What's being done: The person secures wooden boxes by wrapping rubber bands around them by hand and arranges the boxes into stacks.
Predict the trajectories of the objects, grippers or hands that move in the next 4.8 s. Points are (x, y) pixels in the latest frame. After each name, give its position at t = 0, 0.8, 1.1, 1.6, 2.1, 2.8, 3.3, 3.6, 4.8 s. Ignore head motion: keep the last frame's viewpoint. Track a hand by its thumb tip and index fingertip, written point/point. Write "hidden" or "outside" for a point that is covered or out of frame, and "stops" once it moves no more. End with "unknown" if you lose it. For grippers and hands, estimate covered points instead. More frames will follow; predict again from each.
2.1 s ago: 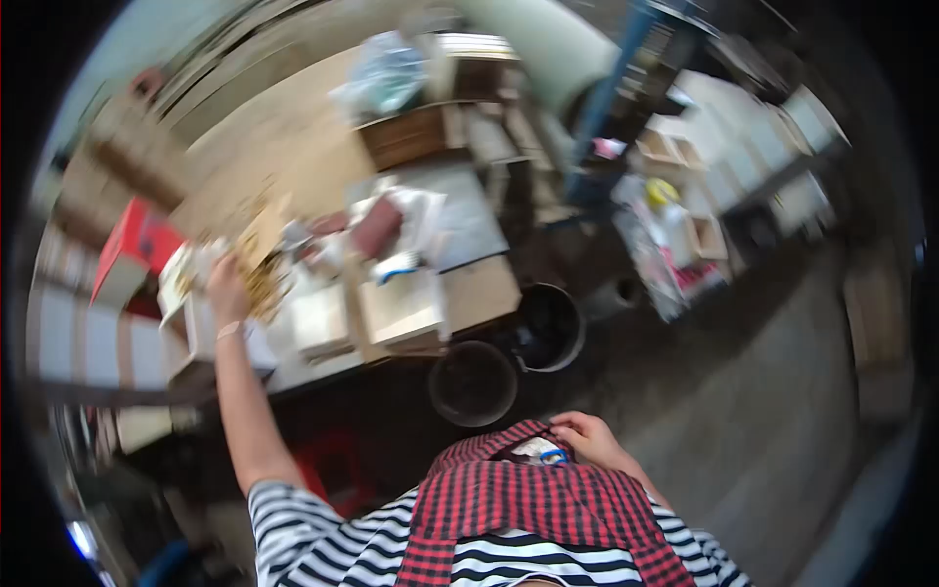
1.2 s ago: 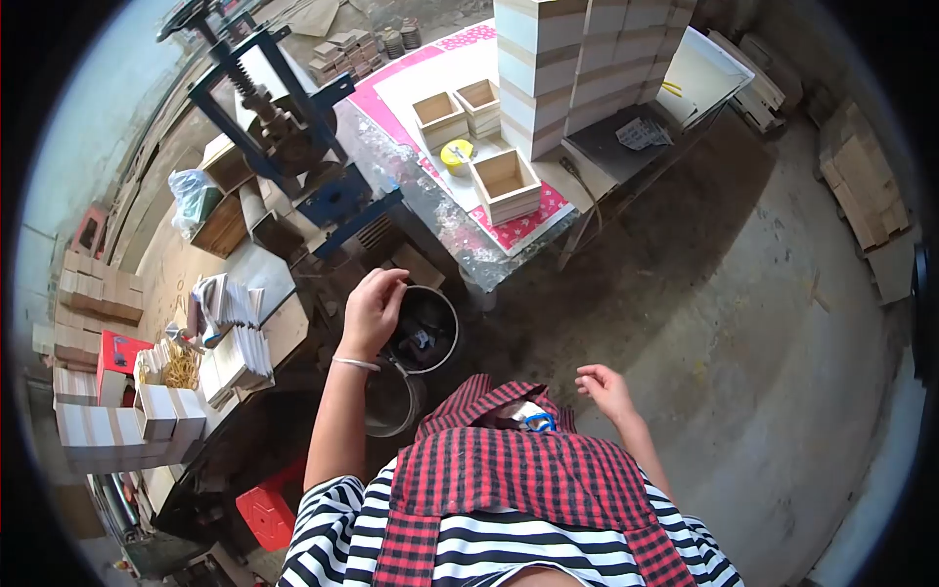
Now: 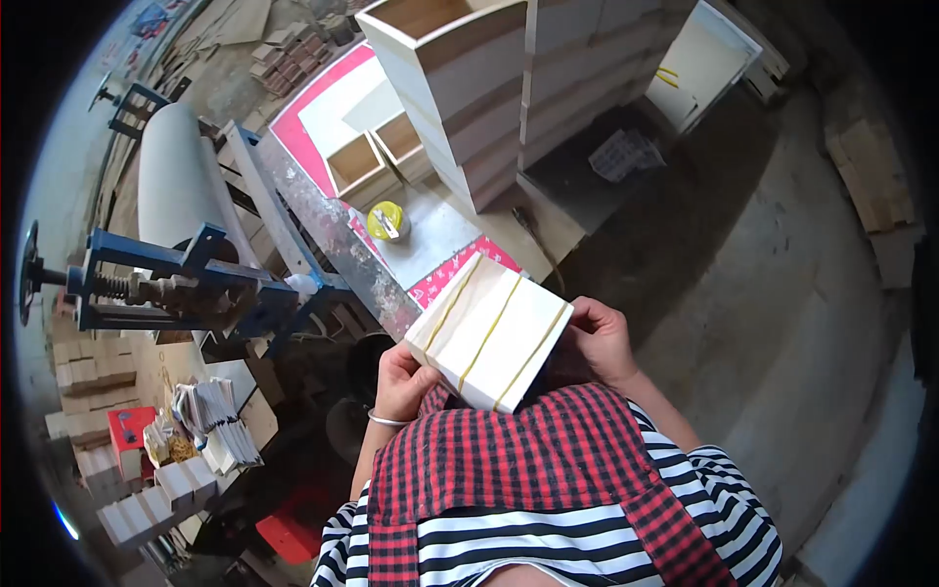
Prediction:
open wooden box with white sides: (489, 332) (382, 293) (472, 306) (490, 322) (382, 319) (492, 336) (536, 330) (540, 328) outside
bunch of yellow rubber bands: (491, 332) (370, 327) (455, 287) (557, 270) (612, 269) (496, 267) (429, 268) (463, 227) (575, 289)
left hand: (437, 363)/(440, 341) (346, 342)/(359, 332) (390, 350)/(401, 321) (419, 356)/(432, 324) (341, 352)/(343, 335) (405, 357)/(432, 325) (461, 319)/(484, 301) (469, 305)/(470, 281) outside
right hand: (561, 319)/(559, 312) (617, 309)/(637, 332) (527, 240)/(511, 244) (564, 257)/(556, 284) (619, 257)/(613, 273) (547, 257)/(531, 270) (412, 231)/(426, 249) (450, 194)/(456, 214) (563, 265)/(571, 279)

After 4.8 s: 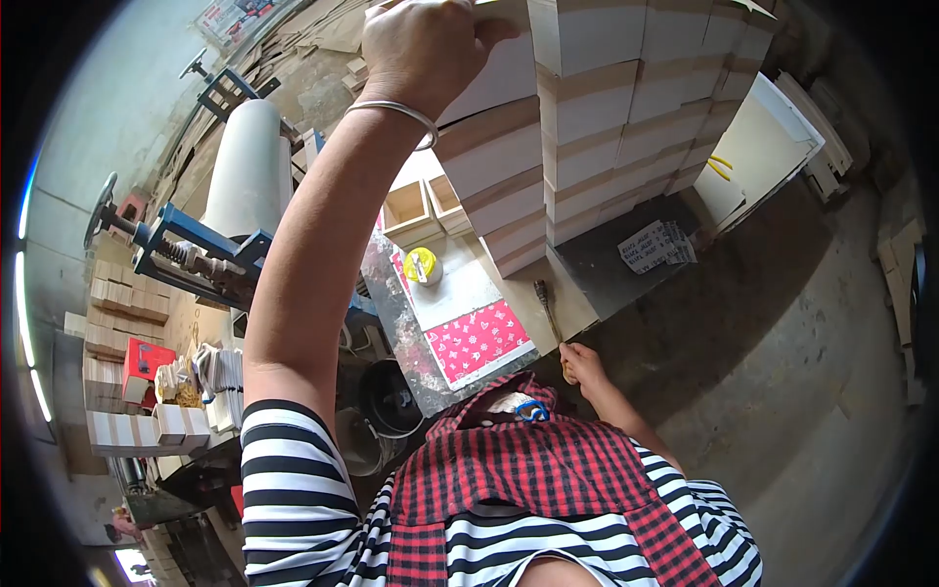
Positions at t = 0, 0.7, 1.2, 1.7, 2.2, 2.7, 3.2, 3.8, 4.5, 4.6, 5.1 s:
open wooden box with white sides: (484, 62) (458, 62) (448, 54) (453, 65) (456, 66) (462, 66) (465, 76) (468, 93) stops
bunch of yellow rubber bands: (568, 370) (595, 141) (548, 95) (548, 94) (551, 95) (553, 94) (551, 95) (565, 200) (558, 198) stops
left hand: (522, 25)/(466, 18) (435, 147)/(362, 73) (432, 158)/(376, 53) (441, 147)/(367, 71) (438, 150)/(384, 74) (440, 154)/(389, 74) (437, 144)/(393, 80) (475, 229)/(453, 206) (489, 233)/(480, 211) stops
right hand: (562, 344)/(566, 360) (570, 152)/(575, 127) (506, 97)/(528, 84) (509, 101)/(530, 94) (516, 106)/(531, 94) (521, 101)/(533, 95) (519, 103)/(532, 95) (560, 206)/(557, 195) (547, 213)/(548, 189) (547, 214)/(548, 190) (544, 216)/(548, 202)

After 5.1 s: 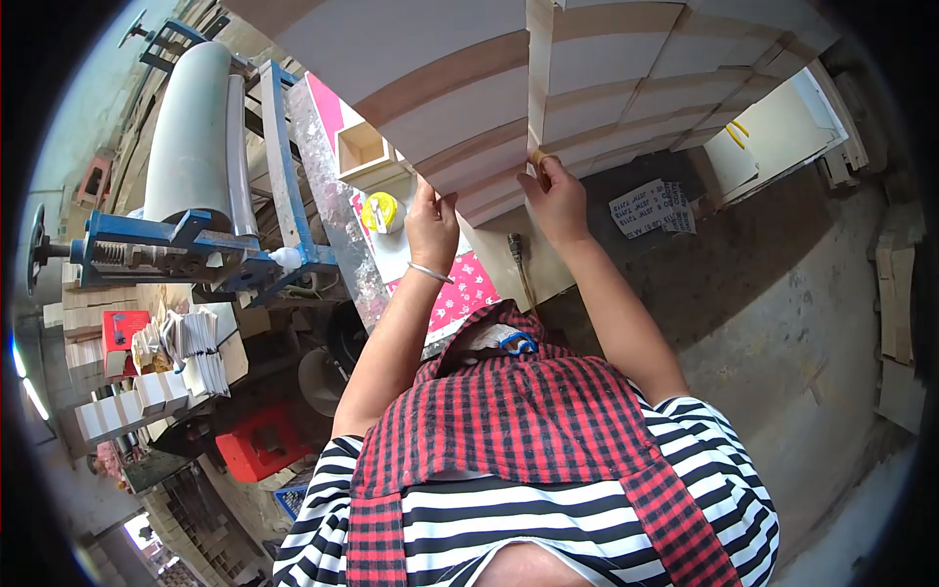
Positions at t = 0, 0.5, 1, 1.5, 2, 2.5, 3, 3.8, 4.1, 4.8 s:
open wooden box with white sides: (365, 154) (365, 154) (365, 154) (365, 154) (365, 154) (365, 154) (356, 147) (344, 347) (355, 368) (400, 378)
bunch of yellow rubber bands: (540, 160) (537, 158) (537, 157) (551, 141) (546, 125) (565, 184) (521, 296) hidden hidden hidden
left hand: (453, 194)/(443, 170) (448, 195)/(433, 166) (442, 198)/(431, 174) (429, 180)/(394, 147) (421, 169)/(404, 143) (344, 180)/(328, 162) (356, 165)/(360, 161) (308, 369)/(314, 340) (308, 397)/(315, 360) (345, 386)/(359, 368)
right hand: (523, 175)/(530, 157) (518, 161)/(526, 157) (517, 164)/(525, 158) (528, 153)/(535, 121) (519, 139)/(528, 108) (565, 174)/(557, 169) (520, 282)/(514, 284) (372, 337)/(387, 338) (412, 379)/(434, 382) (459, 261)/(438, 269)

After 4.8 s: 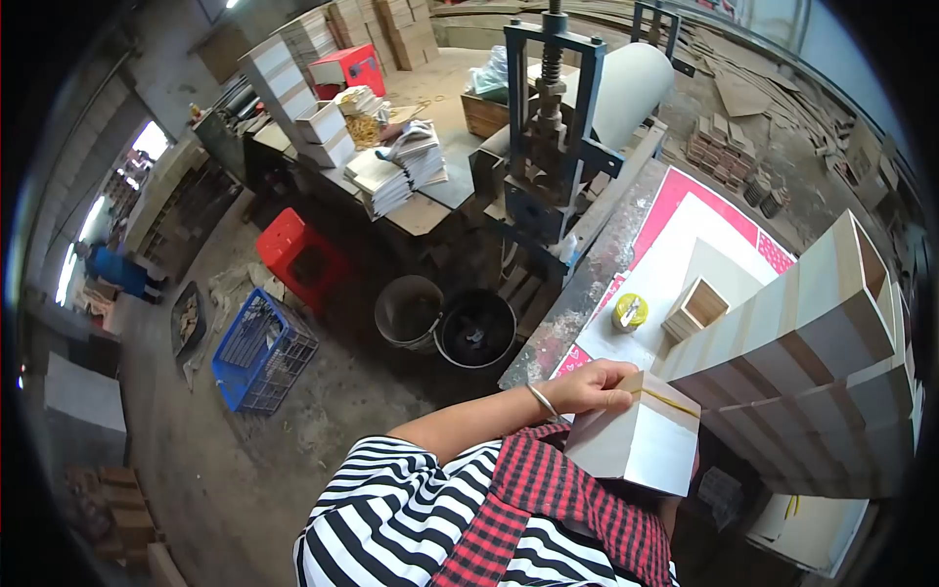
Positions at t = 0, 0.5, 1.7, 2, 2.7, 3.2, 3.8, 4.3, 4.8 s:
open wooden box with white sides: (638, 433) (644, 452) (667, 495) (669, 502) (908, 292) (898, 290) (889, 281) stops
open wooden box with white sides: (695, 310) (695, 310) (695, 310) (695, 310) (695, 310) (695, 310) (695, 310) (708, 305) (679, 278)
bunch of yellow rubber bands: hidden hidden (699, 381) (667, 393) (635, 475) (634, 481) (637, 474) (652, 477) (654, 455)
left hand: (632, 402)/(633, 400) (633, 423)/(632, 417) (689, 443)/(689, 432) (653, 497)/(670, 458) unknown
right hand: (693, 413)/(685, 405) (701, 444)/(684, 427) (710, 372)/(697, 385) (671, 377)/(659, 381) (648, 457)/(640, 467) (644, 466)/(635, 477) (641, 461)/(635, 467) (657, 472)/(654, 470) (660, 449)/(655, 446)

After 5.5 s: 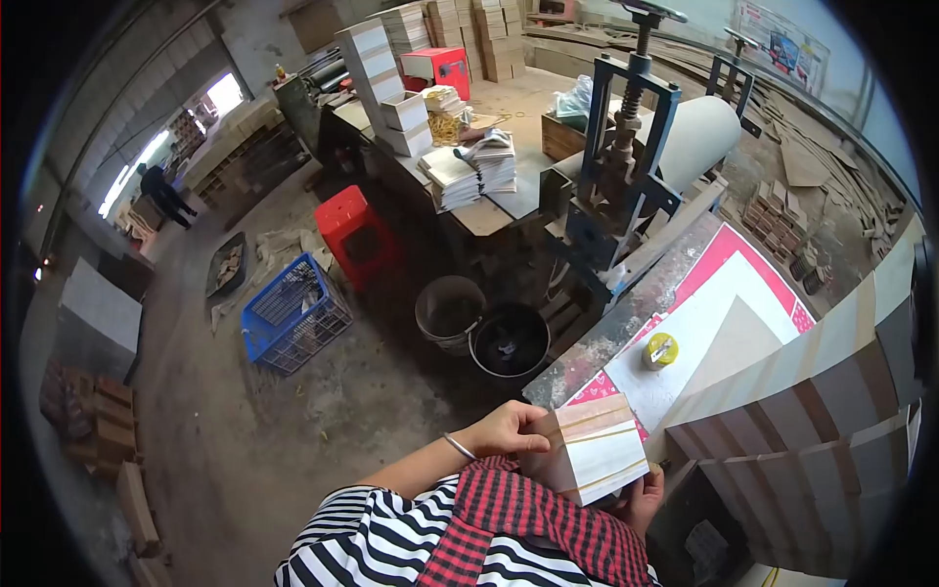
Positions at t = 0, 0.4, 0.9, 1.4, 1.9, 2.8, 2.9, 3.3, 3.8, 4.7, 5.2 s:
open wooden box with white sides: (587, 448) (565, 457) (478, 437) (463, 372) (473, 405) (480, 414) (480, 410) (480, 413) (463, 412) (327, 327) (292, 264)
bunch of yellow rubber bands: hidden hidden (531, 492) (522, 492) (529, 462) (539, 411) (537, 408) (543, 411) (456, 369) (377, 309) (394, 311)
left hand: (548, 450)/(555, 437) (520, 437)/(531, 432) (445, 406)/(467, 404) (417, 350)/(440, 352) (419, 380)/(448, 373) (429, 390)/(455, 381) (428, 388)/(453, 378) (419, 384)/(451, 381) (398, 384)/(440, 377) (296, 312)/(331, 308) (256, 271)/(277, 265)
right hand: (635, 475)/(641, 460) (599, 497)/(608, 469) (518, 494)/(515, 491) (502, 487)/(508, 506) (514, 396)/(516, 381) (524, 414)/(525, 412) (525, 410)/(529, 410) (541, 404)/(540, 407) (454, 356)/(463, 363) (355, 285)/(354, 298) (368, 290)/(376, 294)

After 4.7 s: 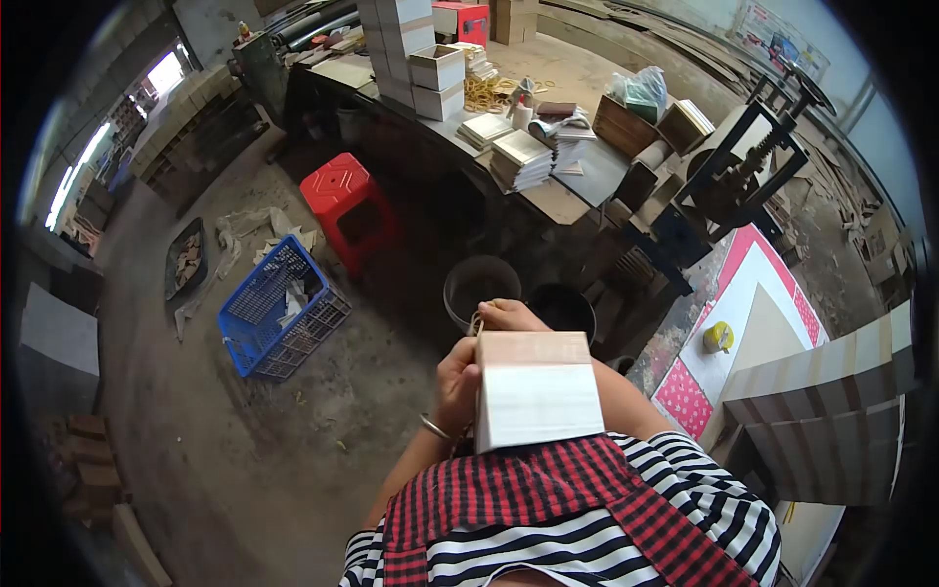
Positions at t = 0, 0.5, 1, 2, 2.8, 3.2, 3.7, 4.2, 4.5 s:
open wooden box with white sides: (537, 389) (366, 280) (388, 182) (336, 154) (411, 172) (465, 322) (646, 410) (704, 392) (718, 396)
bunch of yellow rubber bands: (477, 321) (470, 313) (383, 168) (493, 90) (486, 90) stops
left hand: (469, 373)/(491, 348) (302, 289)/(329, 274) (358, 143)/(383, 148) (317, 135)/(333, 140) (399, 153)/(410, 152) (463, 292)/(477, 289) (640, 405)/(653, 394) (686, 416)/(691, 412) (695, 416)/(710, 409)
right hand: (484, 303)/(480, 320) (460, 297)/(468, 301) (370, 142)/(375, 151) (473, 73)/(483, 78) (452, 205)/(455, 207) (451, 395)/(456, 396) (514, 504)/(515, 501) (616, 515)/(619, 514) (712, 505)/(724, 501)

